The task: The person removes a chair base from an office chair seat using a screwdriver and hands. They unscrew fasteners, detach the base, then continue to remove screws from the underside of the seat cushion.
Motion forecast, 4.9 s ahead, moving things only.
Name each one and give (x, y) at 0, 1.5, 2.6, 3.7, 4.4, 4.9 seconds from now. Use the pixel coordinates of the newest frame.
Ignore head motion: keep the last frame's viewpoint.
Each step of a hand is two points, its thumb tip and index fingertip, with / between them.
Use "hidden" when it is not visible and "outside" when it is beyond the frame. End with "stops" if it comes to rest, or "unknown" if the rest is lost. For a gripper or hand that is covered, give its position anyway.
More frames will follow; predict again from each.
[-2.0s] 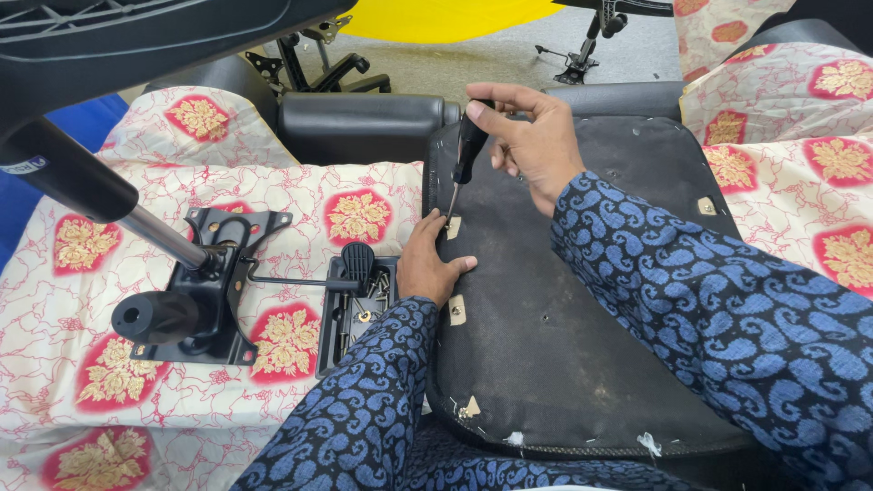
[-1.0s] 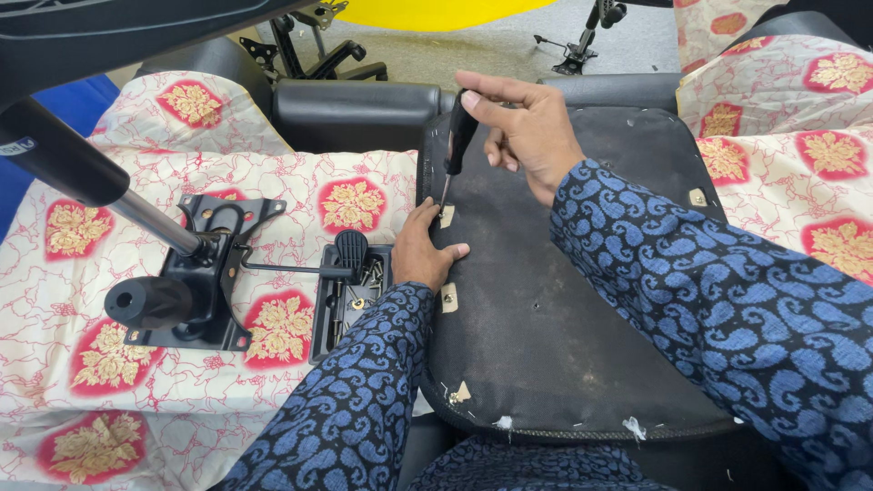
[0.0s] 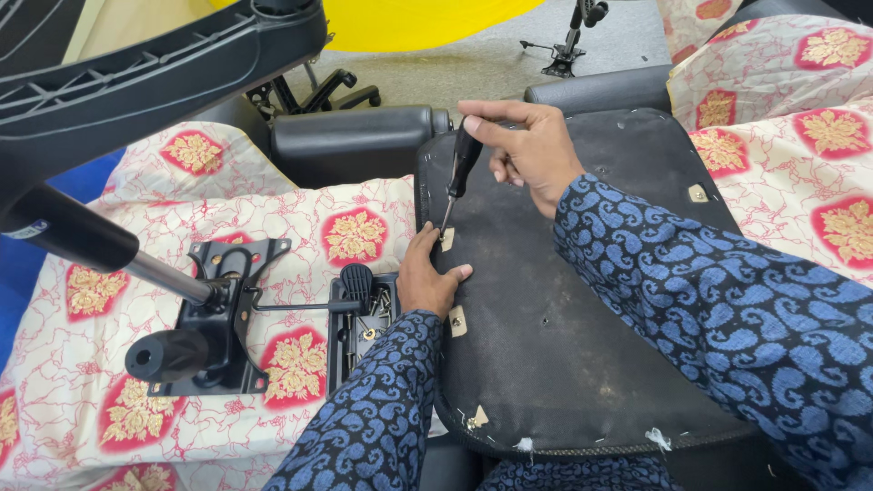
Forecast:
right hand: (470, 127)/(464, 112) (480, 127)/(462, 117) (461, 130)/(455, 111) (479, 128)/(459, 118) (454, 127)/(438, 114) (466, 135)/(449, 119)

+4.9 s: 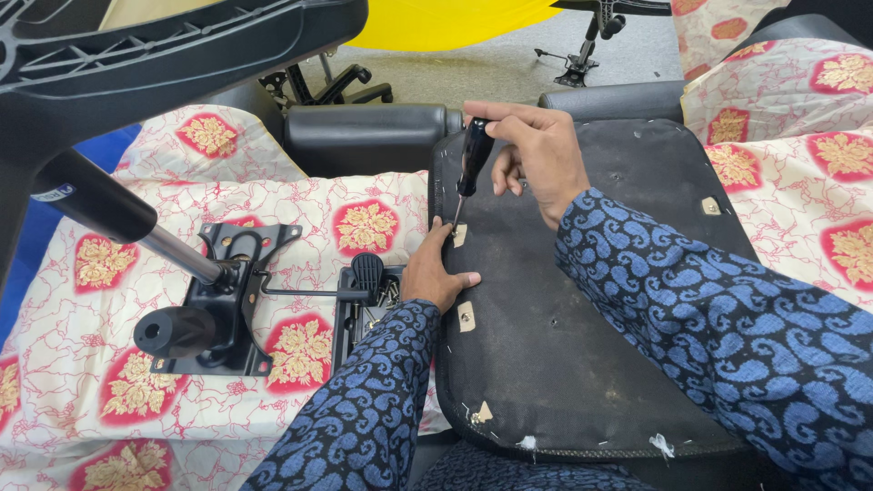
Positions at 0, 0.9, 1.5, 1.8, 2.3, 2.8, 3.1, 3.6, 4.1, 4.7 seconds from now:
right hand: (487, 128)/(470, 111) (495, 129)/(473, 112) (479, 124)/(477, 107) (492, 124)/(480, 115) (501, 112)/(490, 104) (514, 105)/(498, 102) (500, 107)/(485, 107) (492, 132)/(481, 108) (502, 127)/(484, 112) (479, 124)/(480, 118)

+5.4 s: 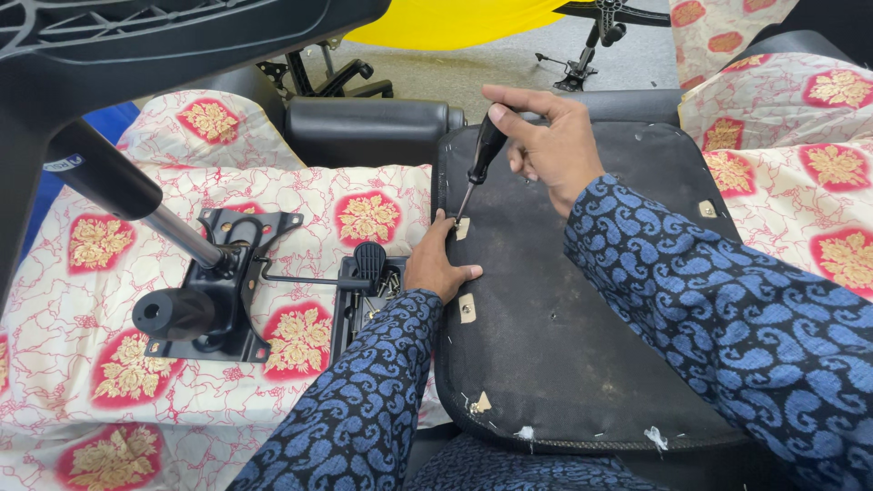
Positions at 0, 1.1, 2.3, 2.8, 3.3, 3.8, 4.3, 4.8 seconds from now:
right hand: (490, 115)/(485, 91) (493, 121)/(480, 95) (492, 112)/(492, 99) (490, 113)/(489, 100) (495, 110)/(492, 92) (495, 109)/(490, 85) (507, 111)/(496, 90) (508, 116)/(489, 93)

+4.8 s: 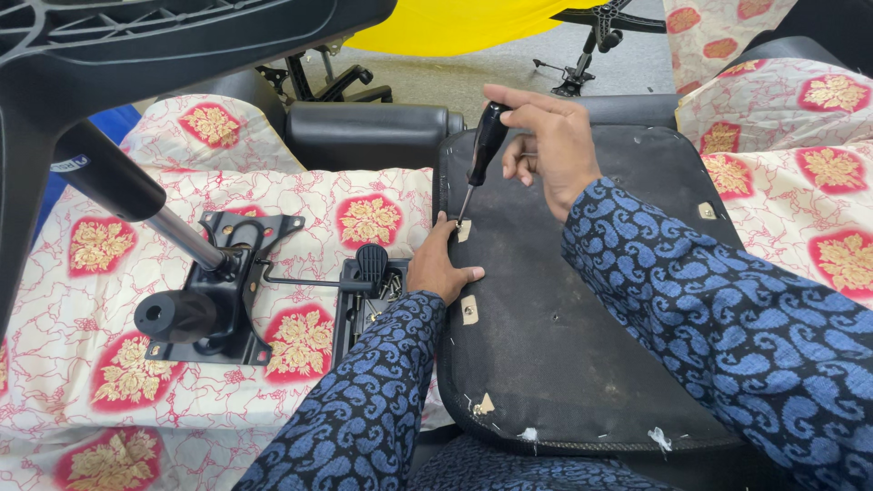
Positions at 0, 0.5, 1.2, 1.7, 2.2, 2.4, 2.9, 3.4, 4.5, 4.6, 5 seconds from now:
black-handled screwdriver: (483, 158) (484, 159) (491, 156) (485, 160) (566, 231) (567, 246) (589, 249) hidden hidden hidden hidden
right hand: (510, 118)/(491, 95) (510, 120)/(492, 99) (509, 116)/(504, 91) (506, 126)/(495, 97) (625, 215)/(624, 218) (617, 227)/(635, 226) (466, 230)/(472, 221) (467, 234)/(457, 226) (466, 230)/(450, 219) (463, 228)/(451, 212) (458, 228)/(442, 200)

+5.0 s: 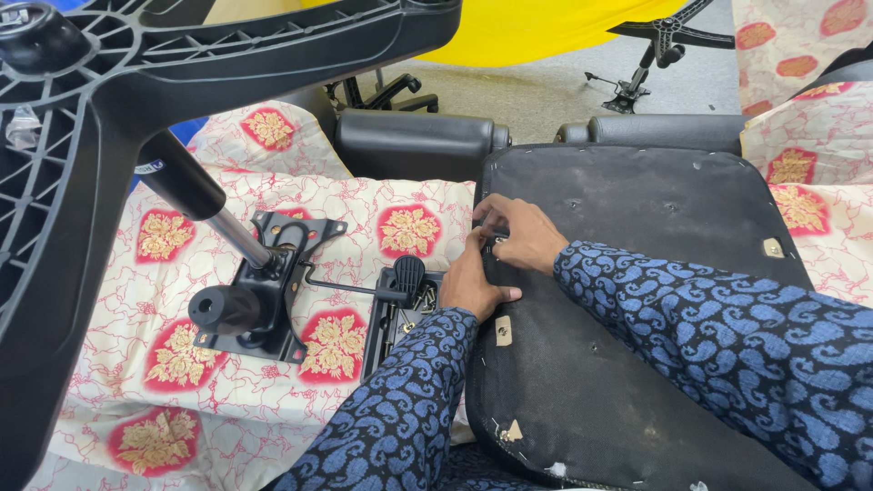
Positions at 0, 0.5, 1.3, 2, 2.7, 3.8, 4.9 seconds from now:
right hand: (493, 243)/(479, 214) (494, 242)/(492, 212) (494, 246)/(487, 217) (500, 250)/(477, 221) (505, 250)/(475, 225) (497, 244)/(498, 241) (505, 242)/(493, 238)

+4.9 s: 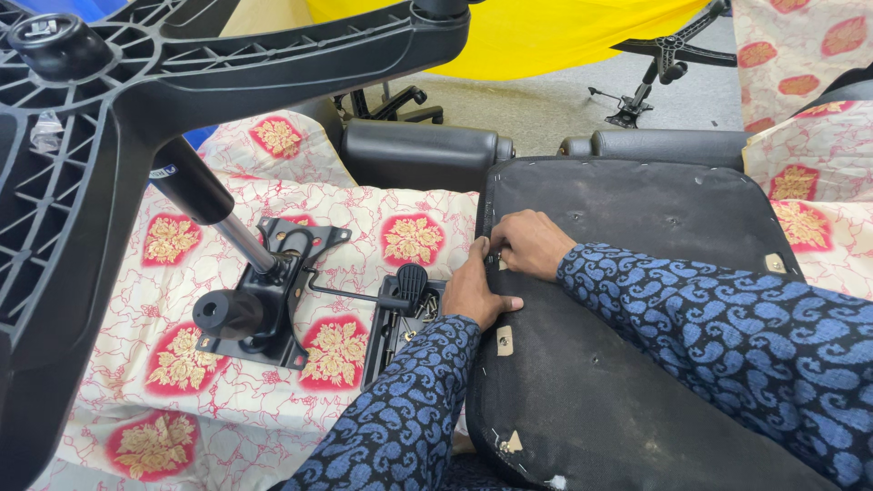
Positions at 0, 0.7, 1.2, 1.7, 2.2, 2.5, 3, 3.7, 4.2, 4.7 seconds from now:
black-handled screwdriver: hidden (620, 295) (620, 295) (620, 295) (620, 295) (609, 285) (605, 289) (558, 326) (539, 329) (539, 333)
small metal screw: hidden (517, 270) (528, 319) (417, 328) hidden hidden hidden hidden hidden hidden
left hand: (521, 306)/(478, 239) (516, 306)/(500, 255) (529, 323)/(526, 316) (419, 333)/(412, 332) (436, 320)/(421, 312) (506, 346)/(482, 317) (510, 356)/(489, 325) stops
right hand: (507, 251)/(496, 247) (526, 263)/(529, 259) (539, 307)/(534, 305) (504, 320)/(493, 331) (590, 306)/(598, 280) (626, 307)/(643, 272) (614, 305)/(635, 292) (560, 291)/(591, 237) (535, 297)/(560, 244) (530, 304)/(553, 243)

